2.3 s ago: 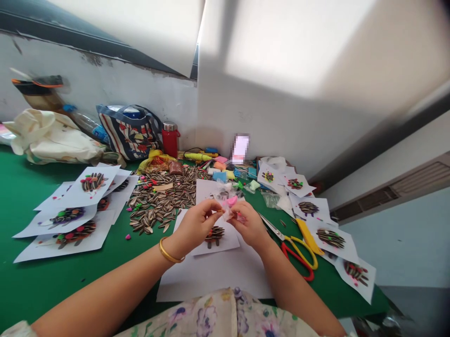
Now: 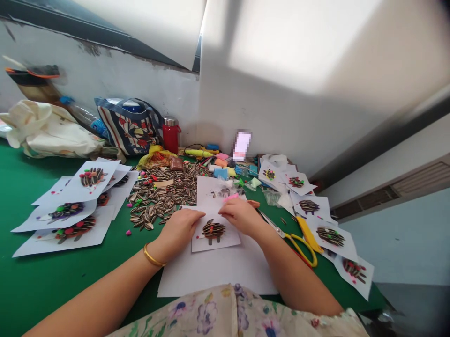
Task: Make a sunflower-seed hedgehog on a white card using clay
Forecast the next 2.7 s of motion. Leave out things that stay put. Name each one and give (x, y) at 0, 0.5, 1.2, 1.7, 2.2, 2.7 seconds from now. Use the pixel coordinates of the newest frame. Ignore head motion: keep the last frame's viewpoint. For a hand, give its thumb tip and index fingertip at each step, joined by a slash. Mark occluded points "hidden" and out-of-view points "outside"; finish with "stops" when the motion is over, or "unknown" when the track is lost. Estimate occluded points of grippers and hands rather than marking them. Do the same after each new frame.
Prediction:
left hand: (196, 221)/(205, 216) (196, 223)/(205, 221) (196, 226)/(208, 225) stops
right hand: (225, 212)/(220, 212) (214, 219)/(212, 220) stops

